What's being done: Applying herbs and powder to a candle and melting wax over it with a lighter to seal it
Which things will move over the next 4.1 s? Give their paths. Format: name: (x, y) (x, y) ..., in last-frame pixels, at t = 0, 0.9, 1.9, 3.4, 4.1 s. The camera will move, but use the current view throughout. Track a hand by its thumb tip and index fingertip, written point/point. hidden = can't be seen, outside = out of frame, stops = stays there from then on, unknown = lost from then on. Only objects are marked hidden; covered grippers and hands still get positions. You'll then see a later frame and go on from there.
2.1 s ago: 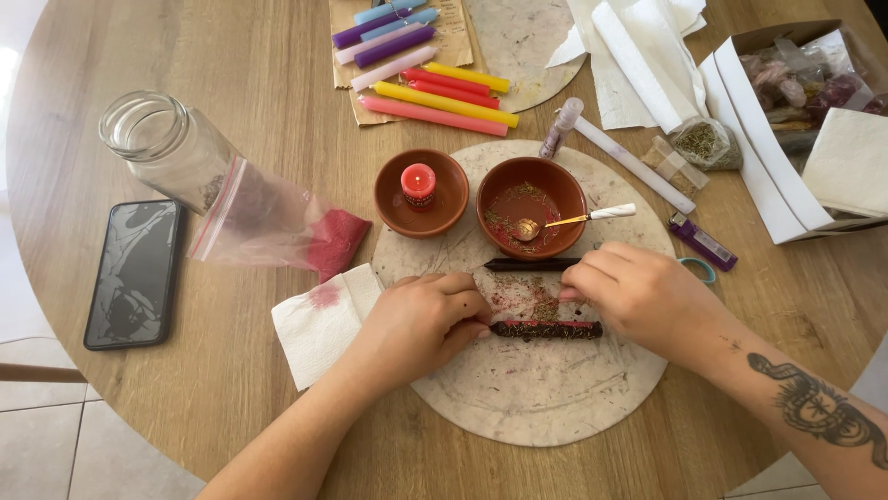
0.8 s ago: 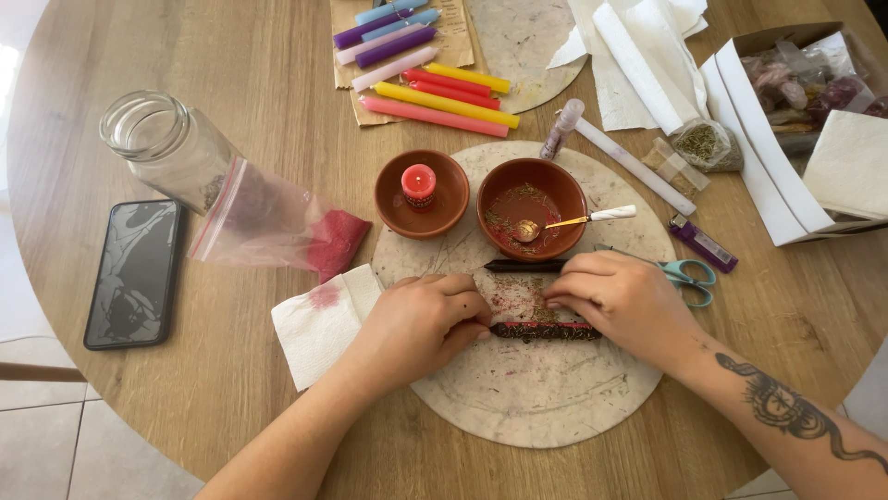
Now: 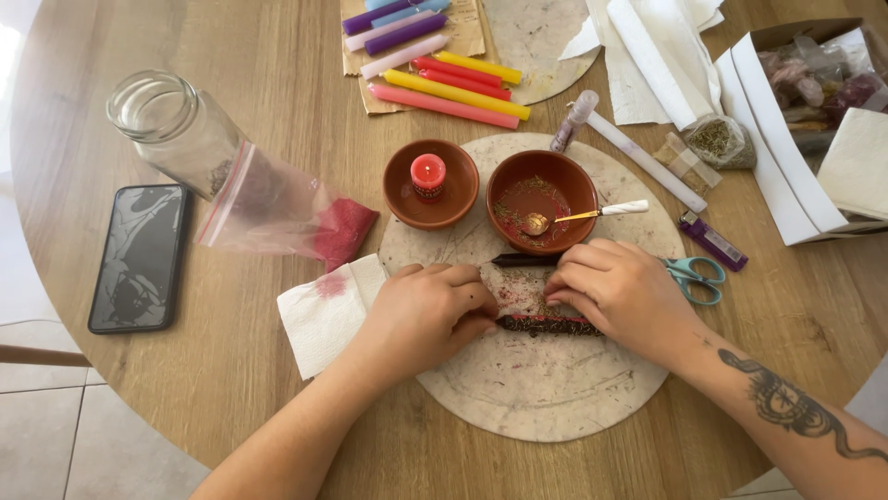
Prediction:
herb-coated black candle: (549, 325) (541, 325) (532, 319) (541, 310) (557, 321)
right hand: (550, 296)/(553, 288) (522, 311)/(525, 299) (535, 312)/(540, 305) (563, 304)/(565, 294) (583, 301)/(577, 287)

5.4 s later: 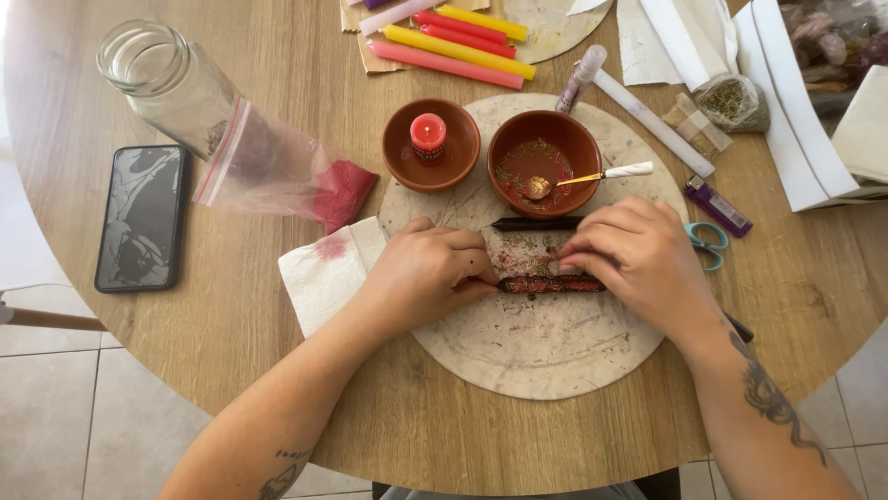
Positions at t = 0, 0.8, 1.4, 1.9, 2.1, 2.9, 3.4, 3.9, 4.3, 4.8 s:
left hand: (491, 289)/(482, 280) (489, 288)/(480, 279) (495, 284)/(488, 280) (494, 283)/(487, 280) (497, 286)/(488, 278) (493, 279)/(488, 268) (488, 283)/(484, 273) (488, 282)/(484, 273) (488, 282)/(484, 270) (496, 271)/(485, 265)
right hand: (561, 257)/(569, 250) (579, 275)/(581, 273) (590, 282)/(588, 272) (605, 307)/(612, 258) (610, 310)/(616, 257) (597, 288)/(599, 264) (540, 256)/(540, 244) (573, 236)/(578, 220) (558, 233)/(561, 231) (609, 274)/(609, 263)

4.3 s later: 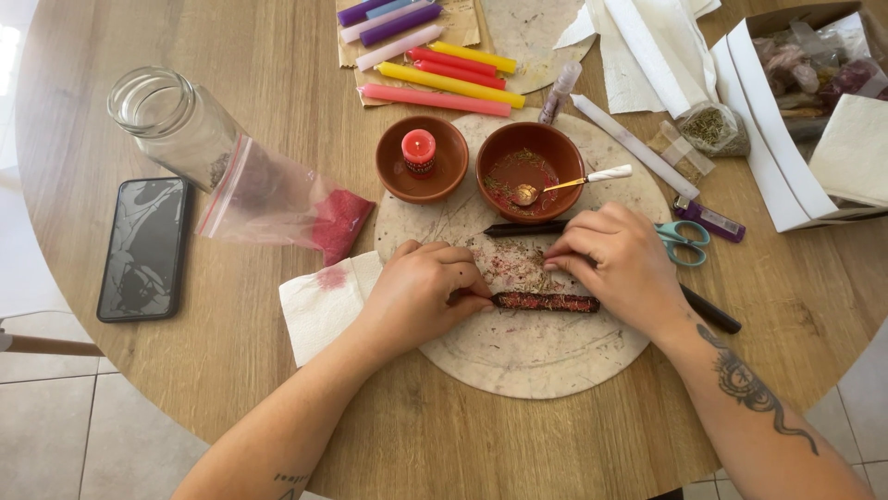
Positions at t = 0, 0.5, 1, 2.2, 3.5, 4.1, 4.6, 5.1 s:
herb-coated black candle: (545, 301) (545, 296) (544, 296) (523, 294) (543, 297) stops
right hand: (549, 257)/(552, 256) (599, 298)/(599, 287) (586, 297)/(585, 287) (527, 293)/(530, 281) (549, 269)/(550, 250) (582, 287)/(587, 276) (597, 298)/(603, 285) (561, 256)/(563, 249)

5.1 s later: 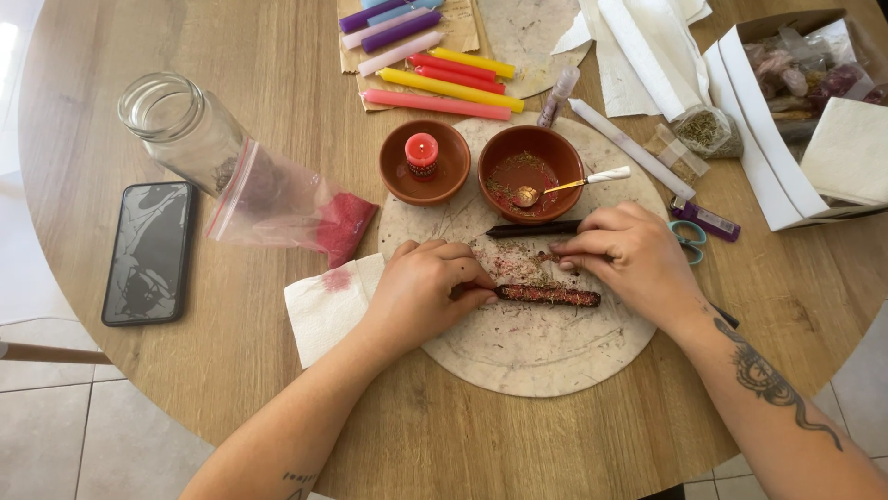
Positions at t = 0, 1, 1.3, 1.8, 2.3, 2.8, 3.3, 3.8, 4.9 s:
long plain black candle: (726, 317) (726, 317) (726, 317) (726, 317) (726, 317) (726, 317) (664, 278) (626, 186) (462, 145)
right hand: (562, 256)/(564, 250) (561, 291)/(561, 280) (539, 285)/(546, 276) (541, 270)/(536, 254) (557, 354)/(548, 300) (580, 353)/(579, 292) (656, 303)/(680, 274) (645, 205)/(647, 171) (504, 151)/(502, 132)

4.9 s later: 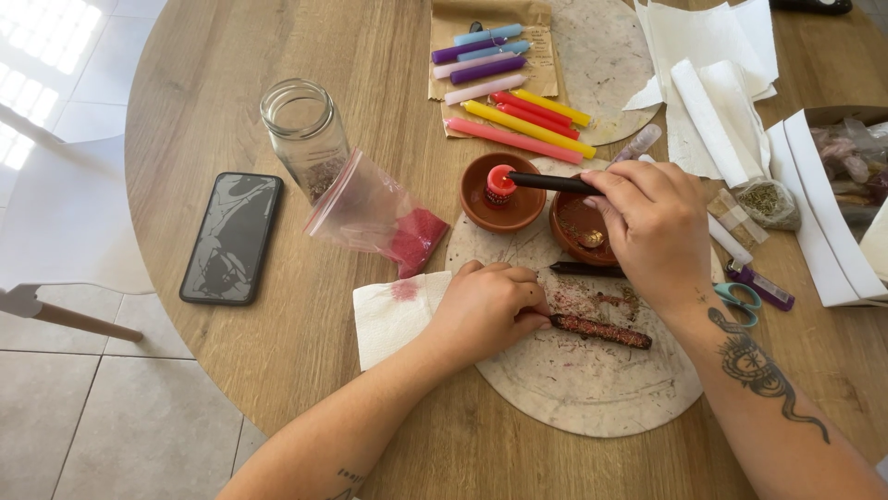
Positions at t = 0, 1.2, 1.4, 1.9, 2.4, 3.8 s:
long plain black candle: (577, 185) (703, 271) (743, 324) (753, 345) (761, 338) (761, 336)
right hand: (589, 194)/(590, 176) (700, 300)/(708, 261) (770, 340)/(761, 319) (798, 353)/(758, 346) (803, 351)/(764, 342) (806, 344)/(770, 338)

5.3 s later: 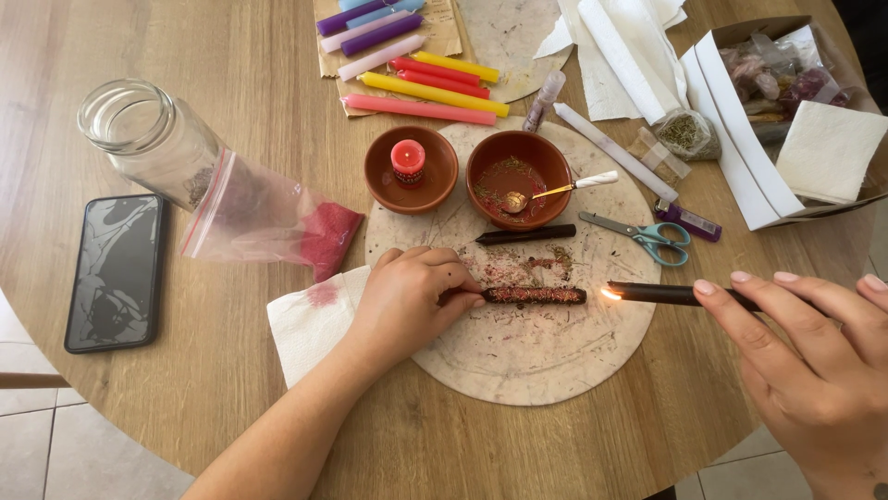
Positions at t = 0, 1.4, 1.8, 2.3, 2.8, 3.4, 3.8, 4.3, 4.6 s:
right hand: (768, 303)/(705, 287) (768, 303)/(705, 287) (763, 300)/(701, 281) (770, 293)/(705, 284) (763, 296)/(703, 282) (761, 299)/(700, 282) (759, 298)/(698, 281) (753, 292)/(696, 281) (765, 295)/(697, 280)

